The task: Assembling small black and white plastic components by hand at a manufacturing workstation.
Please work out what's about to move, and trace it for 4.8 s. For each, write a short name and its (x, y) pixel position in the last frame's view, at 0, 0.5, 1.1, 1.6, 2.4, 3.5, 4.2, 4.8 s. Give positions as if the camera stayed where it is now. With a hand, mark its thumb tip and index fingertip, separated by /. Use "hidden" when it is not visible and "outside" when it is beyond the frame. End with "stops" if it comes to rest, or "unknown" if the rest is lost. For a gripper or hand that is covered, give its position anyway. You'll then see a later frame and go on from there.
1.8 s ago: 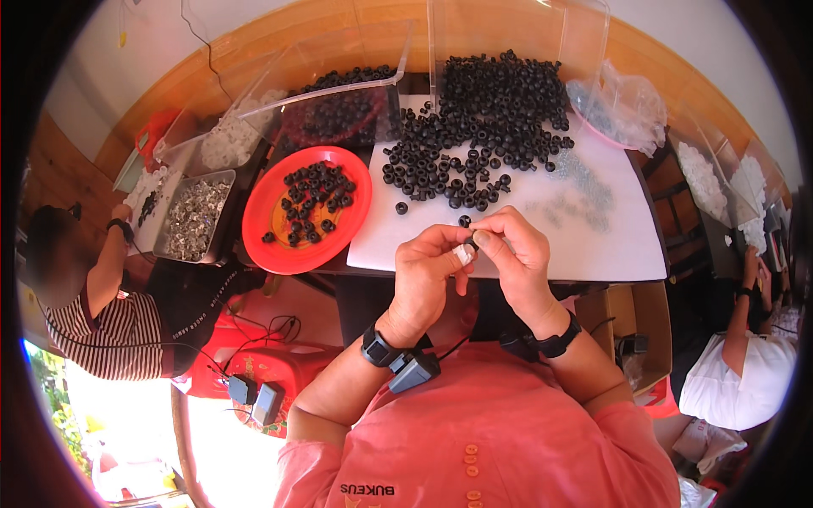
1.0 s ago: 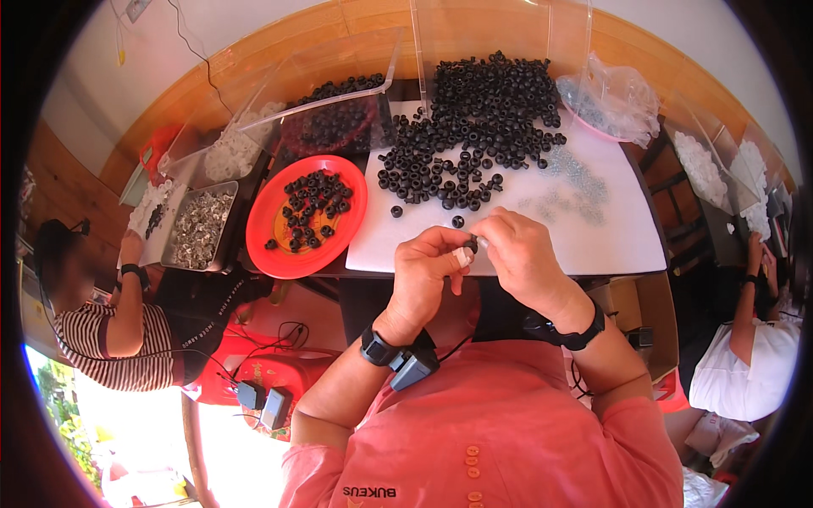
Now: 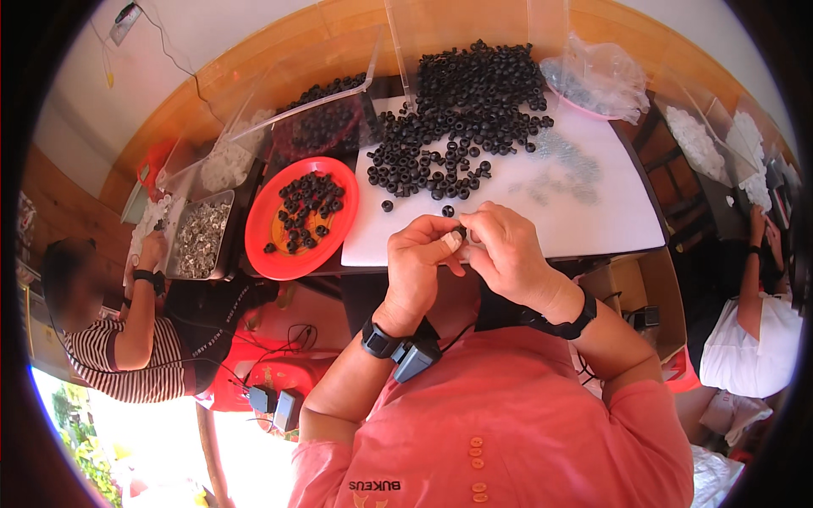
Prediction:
black plastic ring cap: (460, 234) (475, 233) (476, 240) hidden hidden hidden hidden hidden
left hand: (456, 231)/(460, 226) (467, 235)/(473, 238) (468, 240)/(471, 242) (462, 254)/(478, 239) (475, 240)/(483, 233) (487, 238)/(487, 235) (484, 234)/(491, 230) (345, 212)/(342, 198)
right hand: (469, 248)/(470, 228) (466, 240)/(484, 227) (461, 251)/(484, 231) (481, 243)/(486, 234) (495, 235)/(489, 235) (496, 229)/(500, 226) (508, 227)/(507, 231) (529, 224)/(526, 225)

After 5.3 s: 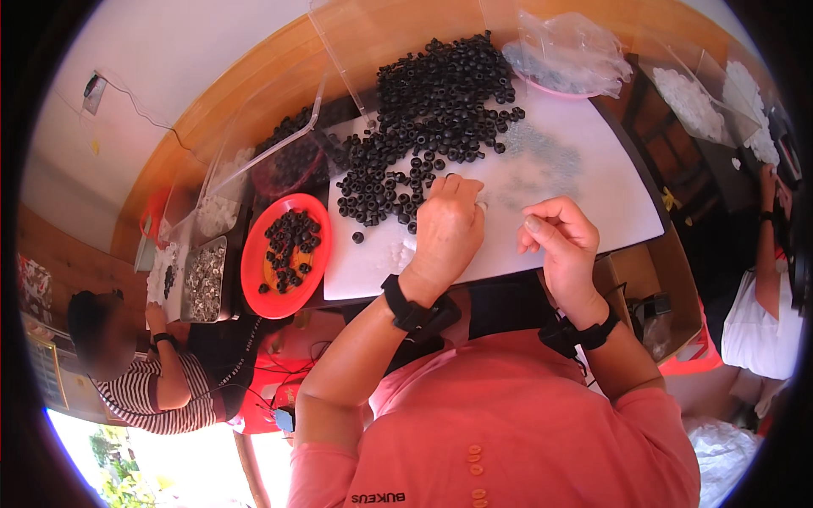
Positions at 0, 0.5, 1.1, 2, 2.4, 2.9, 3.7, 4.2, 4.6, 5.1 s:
black plastic ring cap: hidden hidden (435, 256) (390, 248) (372, 246) (369, 250) (415, 270) (400, 247) (406, 247) (402, 240)
left hand: (475, 205)/(480, 195) (458, 218)/(463, 207) (433, 253)/(431, 229) (372, 253)/(373, 243) (372, 249)/(368, 244) (363, 258)/(366, 250) (411, 273)/(417, 259) (391, 249)/(397, 238) (393, 249)/(405, 238) (391, 241)/(405, 230)
right hand: (533, 217)/(530, 214) (511, 224)/(508, 219) (446, 255)/(445, 253) (470, 241)/(471, 233) (470, 240)/(471, 235) (469, 242)/(471, 237) (423, 264)/(426, 258) (455, 199)/(445, 189) (445, 217)/(436, 200) (457, 188)/(458, 178)

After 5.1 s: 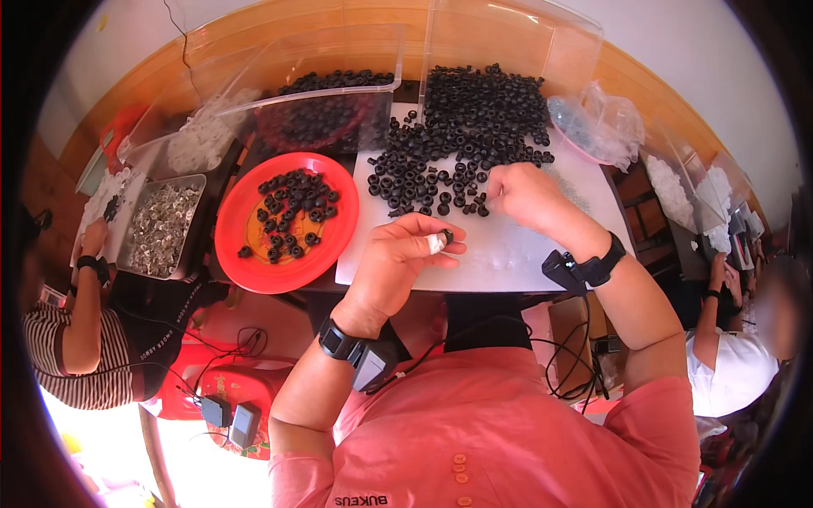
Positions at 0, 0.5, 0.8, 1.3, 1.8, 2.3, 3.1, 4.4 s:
black plastic ring cap: (447, 236) (423, 219) (415, 223) (407, 240) (413, 250) (448, 253) (460, 252) (458, 250)
small black plastic plug: hidden hidden hidden hidden (485, 232) (493, 243) (487, 254) (462, 245)
left hand: (439, 234)/(450, 228) (416, 220)/(426, 214) (408, 226)/(417, 216) (402, 243)/(409, 234) (405, 257)/(410, 244) (435, 256)/(445, 245) (453, 255)/(459, 240) (455, 252)/(460, 243)
right hand: (493, 203)/(493, 195) (478, 193)/(474, 188) (447, 215)/(442, 210) (460, 204)/(451, 199) (497, 236)/(488, 229) (519, 228)/(516, 224) (495, 256)/(496, 248) (468, 241)/(473, 241)

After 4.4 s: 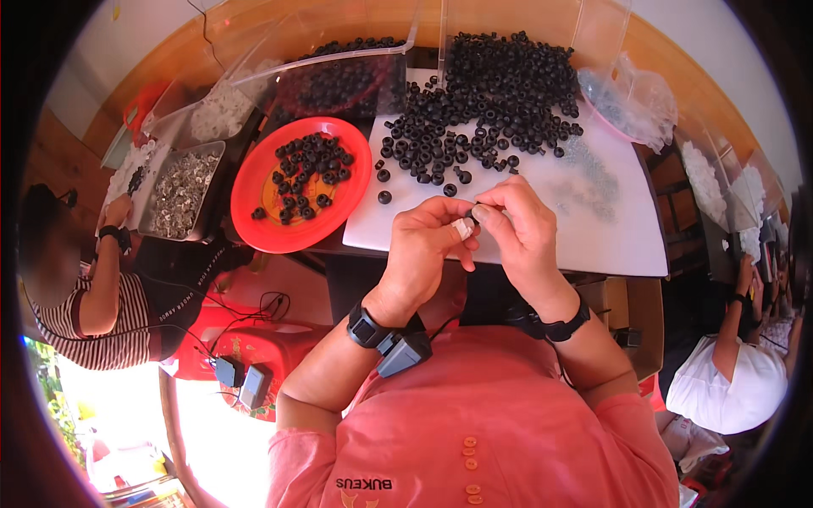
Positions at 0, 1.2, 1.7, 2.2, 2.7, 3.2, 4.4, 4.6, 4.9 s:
black plastic ring cap: (471, 218) (475, 224) (479, 227) (475, 226) (478, 228) (473, 237) (454, 229) (452, 227) hidden
left hand: (468, 220)/(475, 211) (473, 225)/(476, 216) (475, 228)/(478, 220) (472, 225)/(475, 218) (470, 226)/(477, 218) (466, 232)/(475, 237) (441, 245)/(450, 226) (443, 236)/(447, 222) (445, 245)/(455, 228)
right hand: (482, 209)/(487, 209) (492, 225)/(493, 218) (502, 228)/(497, 219) (490, 232)/(494, 221) (476, 240)/(488, 230) (461, 246)/(486, 237) (456, 235)/(453, 230) (463, 230)/(462, 231) (468, 235)/(471, 236)

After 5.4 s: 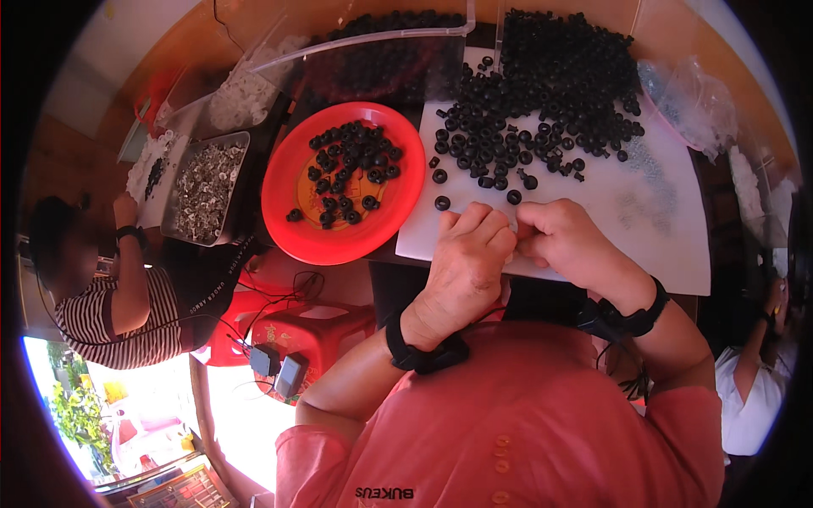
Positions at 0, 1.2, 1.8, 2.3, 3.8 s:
left hand: (495, 256)/(506, 251) (496, 256)/(506, 242) (497, 257)/(505, 245) (395, 194)/(391, 169) (569, 160)/(567, 155)
right hand: (520, 246)/(526, 243) (516, 247)/(523, 249) (512, 243)/(517, 239) (634, 236)/(635, 232) (606, 239)/(607, 236)

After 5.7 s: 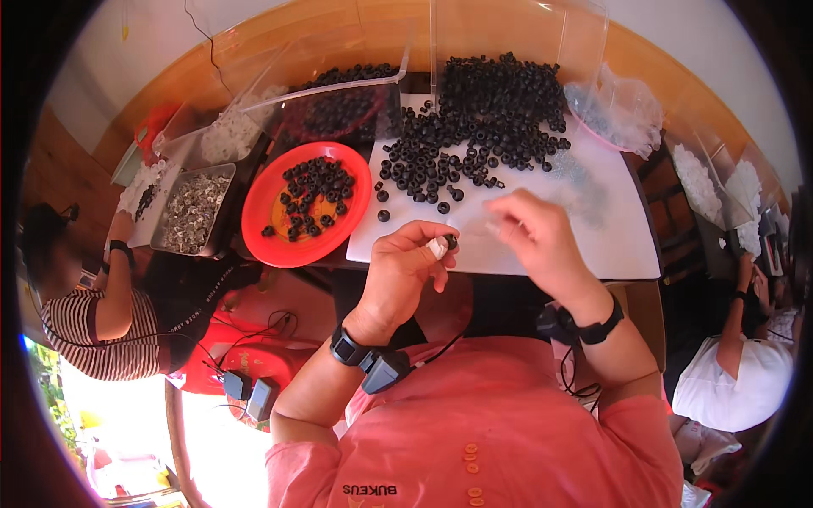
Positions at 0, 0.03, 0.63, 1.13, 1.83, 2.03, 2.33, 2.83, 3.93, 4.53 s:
black plastic ring cap: (450, 241) (446, 236) (436, 230) (437, 228) (436, 231) (435, 231) (440, 236) (443, 239) (458, 237) (455, 236)
small black plastic plug: hidden hidden (459, 212) (459, 212) (461, 220) (462, 222) (463, 226) (447, 230) (469, 227) (462, 228)
left hand: (441, 238)/(452, 234) (439, 233)/(449, 227) (430, 231)/(444, 218) (430, 233)/(445, 217) (429, 234)/(442, 221) (429, 234)/(440, 220) (433, 237)/(444, 224) (437, 240)/(444, 229) (456, 241)/(459, 229) (451, 240)/(454, 230)
right hand: (487, 244)/(480, 223) (501, 215)/(493, 201) (489, 205)/(480, 186) (499, 226)/(485, 207) (470, 225)/(466, 217) (477, 225)/(476, 219) (473, 230)/(473, 223) (458, 233)/(456, 226) (471, 233)/(468, 223) (466, 231)/(464, 225)

